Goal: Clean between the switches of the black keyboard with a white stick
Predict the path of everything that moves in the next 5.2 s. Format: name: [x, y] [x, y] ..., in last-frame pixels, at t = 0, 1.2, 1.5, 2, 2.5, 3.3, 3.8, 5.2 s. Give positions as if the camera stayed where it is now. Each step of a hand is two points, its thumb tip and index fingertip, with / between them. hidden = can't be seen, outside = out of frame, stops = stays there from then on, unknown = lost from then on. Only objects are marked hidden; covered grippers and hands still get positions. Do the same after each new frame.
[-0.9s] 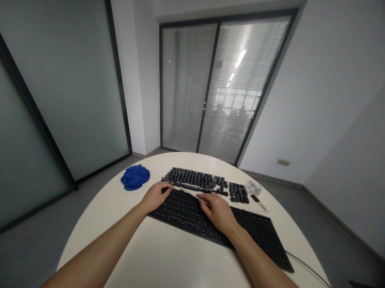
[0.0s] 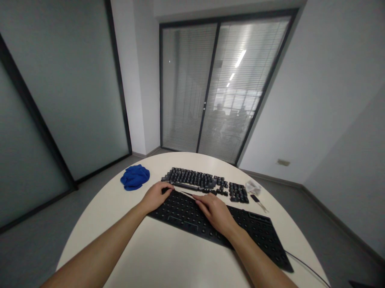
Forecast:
white cleaning stick: [191, 197] [193, 197] [192, 199] [188, 203] [187, 205] [185, 209] [184, 213] [185, 218]
right hand: [198, 202]/[192, 197] [200, 201]/[195, 198] [200, 203]/[194, 199] [196, 206]/[190, 203] [195, 210]/[189, 205] [195, 213]/[187, 209] [196, 217]/[187, 212] [197, 219]/[186, 217]

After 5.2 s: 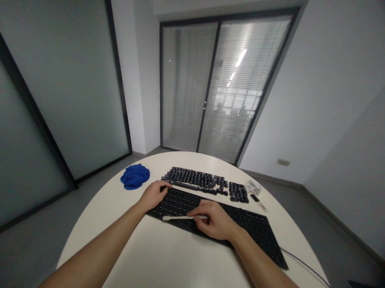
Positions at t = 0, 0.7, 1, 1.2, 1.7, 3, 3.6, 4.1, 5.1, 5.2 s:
white cleaning stick: [185, 218] [184, 219] [184, 223] [184, 222] [185, 219] [186, 212] [185, 211] [186, 210] [191, 200] [191, 200]
right hand: [197, 219]/[186, 217] [197, 220]/[186, 218] [196, 220]/[187, 221] [196, 220]/[187, 220] [195, 216]/[188, 215] [197, 209]/[191, 208] [195, 209]/[190, 208] [196, 208]/[191, 207] [200, 200]/[196, 199] [200, 199]/[196, 199]

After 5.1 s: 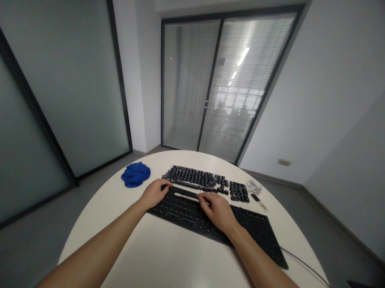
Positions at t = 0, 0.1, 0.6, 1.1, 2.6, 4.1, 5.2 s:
white cleaning stick: [192, 198] [192, 198] [194, 195] [197, 193] [193, 198] [189, 204] [186, 214]
right hand: [201, 198]/[196, 198] [201, 198]/[197, 197] [203, 196]/[199, 196] [205, 194]/[202, 195] [199, 200]/[198, 201] [195, 205]/[194, 206] [196, 213]/[196, 215]

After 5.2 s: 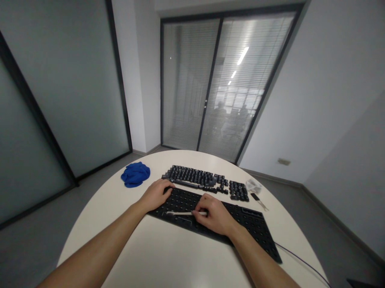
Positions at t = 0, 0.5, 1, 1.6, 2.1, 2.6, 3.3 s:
white cleaning stick: [186, 214] [186, 213] [186, 214] [188, 208] [190, 202] [193, 199] [193, 197]
right hand: [196, 212]/[196, 215] [195, 213]/[195, 215] [196, 215]/[194, 214] [196, 210]/[193, 210] [198, 205]/[195, 205] [200, 201]/[197, 202] [200, 199]/[197, 201]

